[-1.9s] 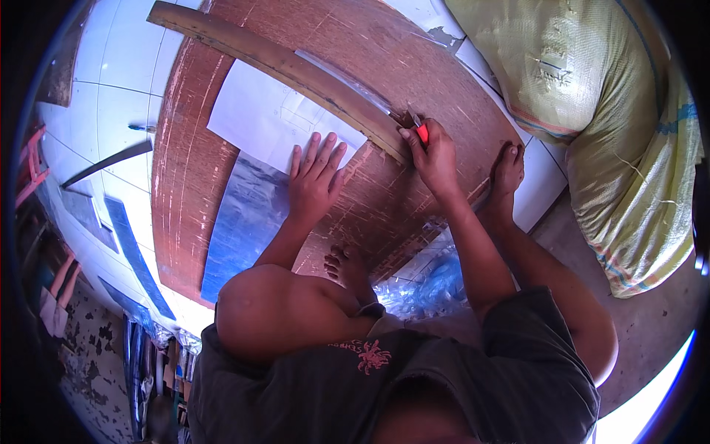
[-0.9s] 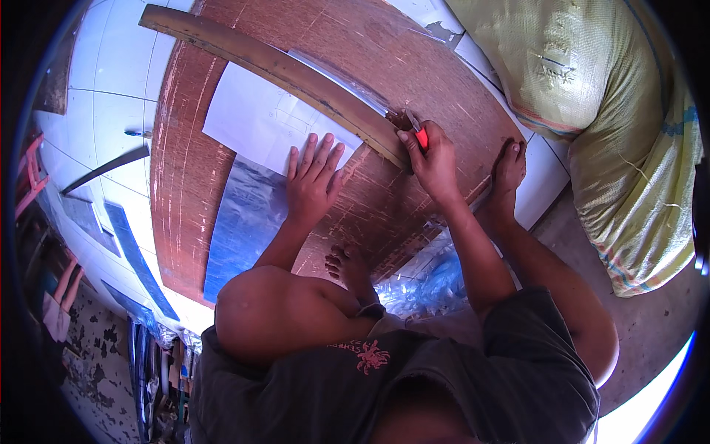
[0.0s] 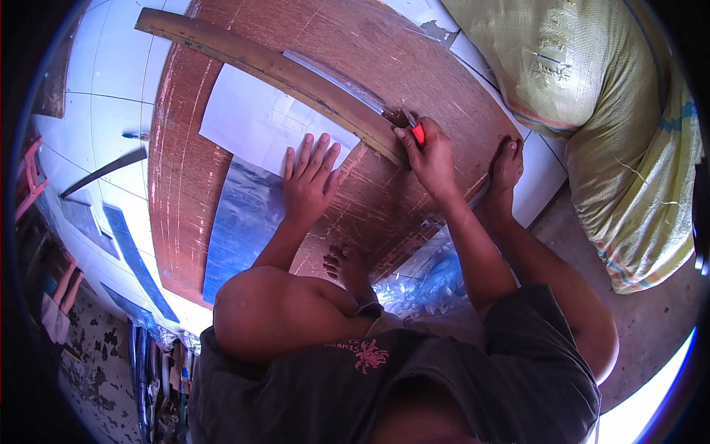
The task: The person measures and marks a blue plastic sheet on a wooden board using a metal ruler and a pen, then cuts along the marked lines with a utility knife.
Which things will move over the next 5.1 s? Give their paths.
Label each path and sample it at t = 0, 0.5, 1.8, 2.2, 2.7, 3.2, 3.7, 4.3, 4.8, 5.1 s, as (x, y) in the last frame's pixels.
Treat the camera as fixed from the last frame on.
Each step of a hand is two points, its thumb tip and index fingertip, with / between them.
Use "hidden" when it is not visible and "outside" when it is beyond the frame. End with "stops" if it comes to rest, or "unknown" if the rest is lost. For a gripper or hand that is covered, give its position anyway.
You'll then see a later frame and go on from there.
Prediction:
long wooden straightedge: (280, 72) (281, 72) (275, 71) (278, 67) (273, 65) (270, 66) (266, 58) stops
red utility knife: (417, 131) (418, 131) (409, 121) (403, 120) (404, 119) (410, 118) (318, 51) (309, 56) (364, 91) (392, 112)
white paper sheet: (271, 122) (271, 122) (255, 127) stops
right hand: (400, 129)/(415, 127) (400, 127)/(415, 127) (394, 120)/(405, 114) (393, 119)/(402, 107) (392, 118)/(400, 103) (395, 117)/(408, 112) (326, 59)/(334, 52) (316, 64)/(327, 59) (376, 99)/(378, 93) (405, 119)/(407, 114)

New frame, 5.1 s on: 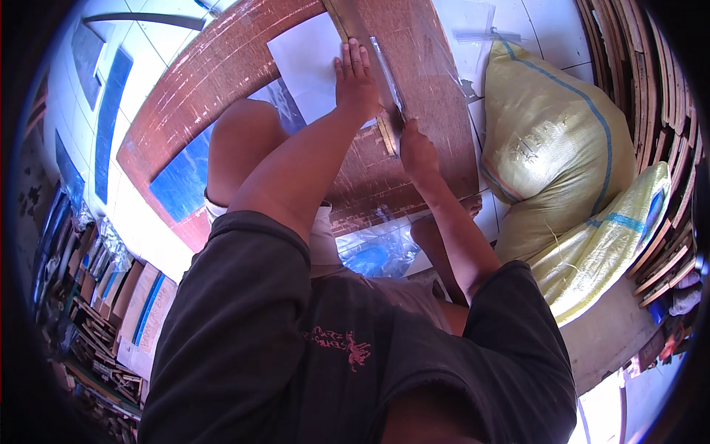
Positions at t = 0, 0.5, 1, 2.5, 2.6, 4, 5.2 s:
red utility knife: (403, 120) (399, 69) (378, 45) (407, 135) (411, 143) (405, 71) (408, 120)
right hand: (409, 129)/(412, 127) (404, 79)/(408, 79) (381, 54)/(387, 55) (411, 132)/(413, 131) (414, 142)/(417, 140) (407, 86)/(410, 82) (415, 125)/(417, 123)

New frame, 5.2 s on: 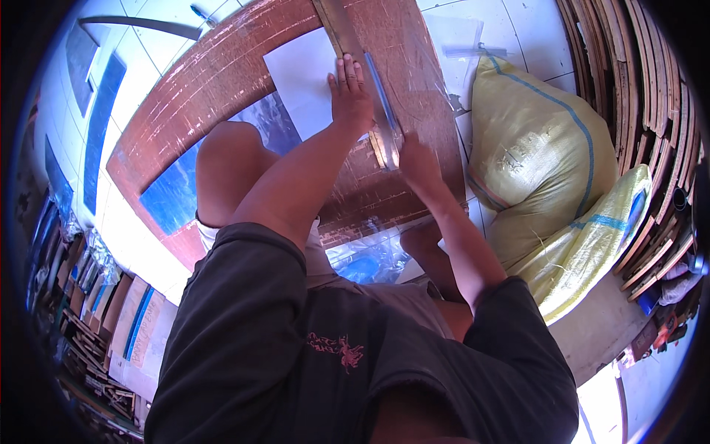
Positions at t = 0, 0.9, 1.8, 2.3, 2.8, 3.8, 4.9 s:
red utility knife: (402, 133) (409, 170) (396, 126) (385, 58) (376, 66) (395, 78) (411, 105)
thin plastic offcut strips: (380, 93) (380, 93) (380, 93) (380, 93) (380, 93) (390, 75) (403, 88)
right hand: (408, 138)/(410, 136) (412, 175)/(415, 170) (398, 134)/(399, 129) (382, 66)/(391, 68) (376, 76)/(381, 75) (394, 85)/(398, 81) (409, 121)/(412, 117)

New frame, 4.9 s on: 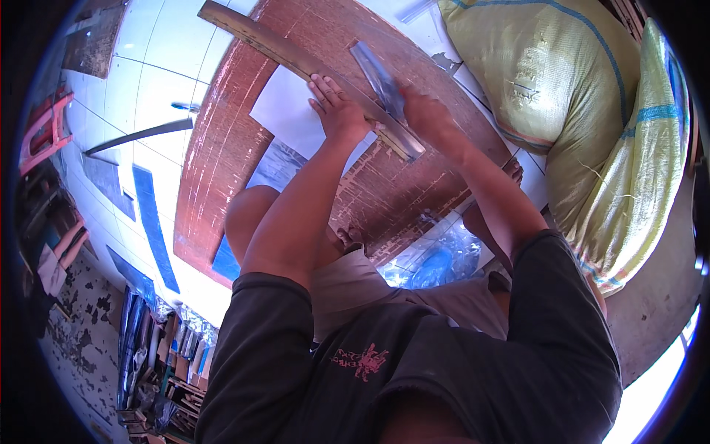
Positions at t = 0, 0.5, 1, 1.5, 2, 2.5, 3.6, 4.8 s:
red utility knife: (399, 89) (384, 102) (339, 70) (373, 98) (396, 106) (421, 75) (447, 36) (398, 118)
thin plastic offcut strips: (377, 78) (399, 62) (399, 62) (399, 62) (399, 62) (413, 55) (404, 35) (404, 48)
right hand: (406, 105)/(407, 98) (389, 107)/(394, 102) (347, 75)/(353, 73) (380, 106)/(381, 99) (403, 117)/(408, 111) (414, 82)/(424, 78) (427, 38)/(447, 41) (410, 128)/(409, 123)

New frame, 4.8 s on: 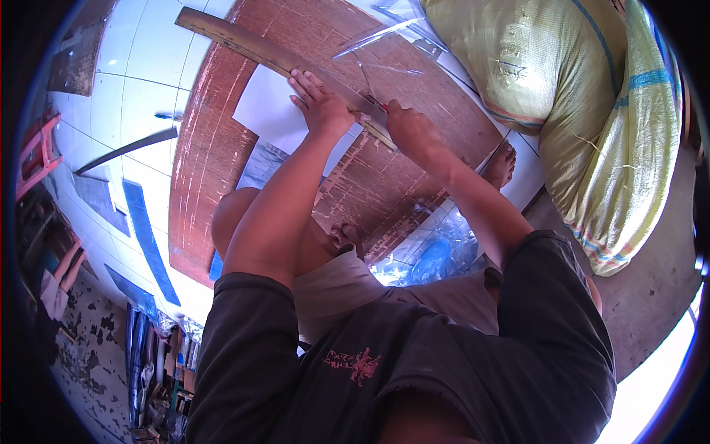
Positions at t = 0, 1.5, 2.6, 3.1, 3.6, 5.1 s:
long wooden straightedge: (295, 69) (290, 68) (280, 58) (276, 62) (325, 32) (331, 28)
red utility knife: (384, 108) (385, 111) (387, 98) (397, 85) (410, 40) (380, 50)
white paper sheet: (278, 111) (278, 111) (278, 111) (298, 123) (305, 103) (193, 109)
large blue plastic sheet: (261, 170) (261, 170) (261, 170) (261, 170) (261, 170) (281, 175)
left hand: (363, 112)/(303, 70) (364, 112)/(304, 71) (367, 108)/(310, 67) (285, 84)/(277, 79) (260, 119)/(255, 131) (215, 132)/(224, 133)
right hand: (397, 117)/(396, 112) (399, 122)/(397, 115) (371, 115)/(390, 98) (379, 97)/(398, 97) (388, 49)/(410, 53) (369, 94)/(375, 88)

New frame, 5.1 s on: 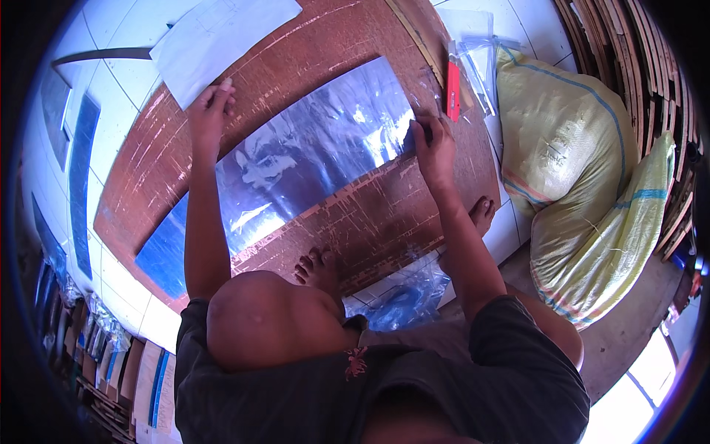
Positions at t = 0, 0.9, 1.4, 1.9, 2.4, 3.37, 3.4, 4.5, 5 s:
white paper sheet: (220, 36) (223, 34) (223, 34) (223, 34) (235, 29) (237, 1) stops
large blue plastic sheet: (277, 166) (284, 164) (285, 162) (271, 179) (263, 185) stops
long metal ruler: (102, 53) (102, 53) (102, 53) (102, 53) (102, 53) (102, 53) (102, 53) (105, 61) (179, 84)
teal pen: (177, 31) (177, 31) (177, 31) (177, 31) (177, 31) hidden hidden (154, 58) (272, 121)
left hand: (225, 79)/(231, 87) (289, 102)/(282, 102) (288, 101)/(279, 103) (287, 99)/(281, 99) (176, 59)/(172, 73) (179, 32)/(159, 39) (178, 32)/(159, 39) (131, 53)/(131, 60) (241, 108)/(238, 109)
right hand: (416, 121)/(421, 118) (401, 115)/(413, 107) (405, 120)/(414, 111) (414, 111)/(414, 109) (414, 109)/(416, 109) (413, 109)/(416, 110) (413, 108)/(416, 109) (410, 105)/(415, 108) (414, 101)/(419, 102)

